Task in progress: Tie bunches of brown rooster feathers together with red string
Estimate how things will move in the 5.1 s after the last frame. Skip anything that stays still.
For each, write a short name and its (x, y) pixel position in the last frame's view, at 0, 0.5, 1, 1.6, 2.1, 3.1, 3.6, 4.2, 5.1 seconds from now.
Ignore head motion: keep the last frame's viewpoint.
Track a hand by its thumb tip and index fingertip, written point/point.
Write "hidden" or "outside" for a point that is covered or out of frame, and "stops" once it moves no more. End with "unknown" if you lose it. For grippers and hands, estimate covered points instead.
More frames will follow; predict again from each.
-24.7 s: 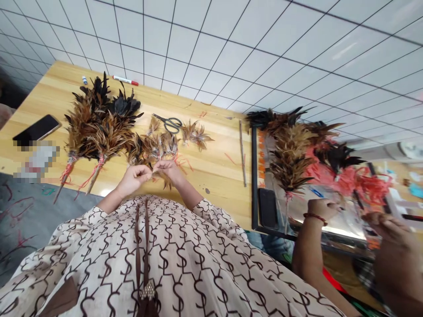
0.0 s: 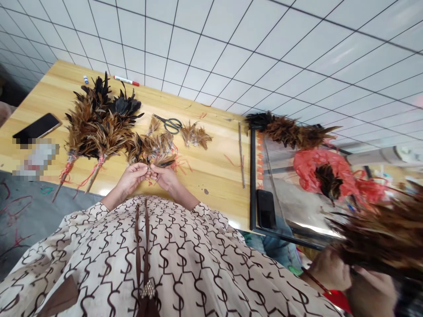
single brown feather: (165, 163) (164, 163) (163, 161) (156, 156) hidden hidden hidden hidden hidden
left hand: (150, 169)/(146, 168) (150, 169)/(151, 171) (147, 171)/(146, 173) (148, 167)/(143, 169) (145, 164)/(141, 167) (153, 165)/(148, 169) (153, 168)/(148, 174) (152, 166)/(147, 170) (142, 162)/(140, 167)
right hand: (147, 165)/(151, 168) (147, 164)/(151, 167) (149, 161)/(155, 164) (148, 168)/(152, 165) (147, 171)/(151, 173) (147, 166)/(152, 169) (151, 164)/(155, 167) (146, 166)/(150, 169) (166, 158)/(170, 161)

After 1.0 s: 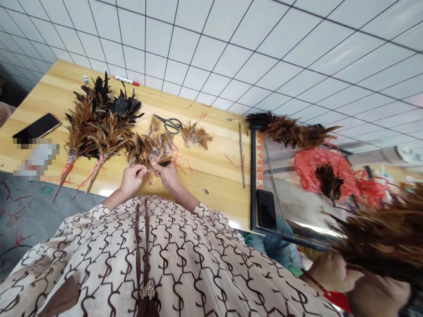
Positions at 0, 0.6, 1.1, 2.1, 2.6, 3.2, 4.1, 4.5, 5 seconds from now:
single brown feather: (163, 161) (156, 156) hidden hidden hidden hidden hidden hidden hidden
left hand: (147, 171)/(146, 173) (148, 167)/(143, 169) (145, 164)/(141, 167) (153, 165)/(148, 169) (153, 168)/(148, 174) (152, 166)/(147, 170) (142, 162)/(140, 167) stops
right hand: (149, 161)/(155, 164) (148, 168)/(152, 164) (147, 171)/(151, 173) (147, 166)/(152, 169) (151, 164)/(155, 167) (146, 166)/(150, 169) (166, 158)/(170, 161) (162, 167)/(161, 161) (146, 171)/(144, 176)

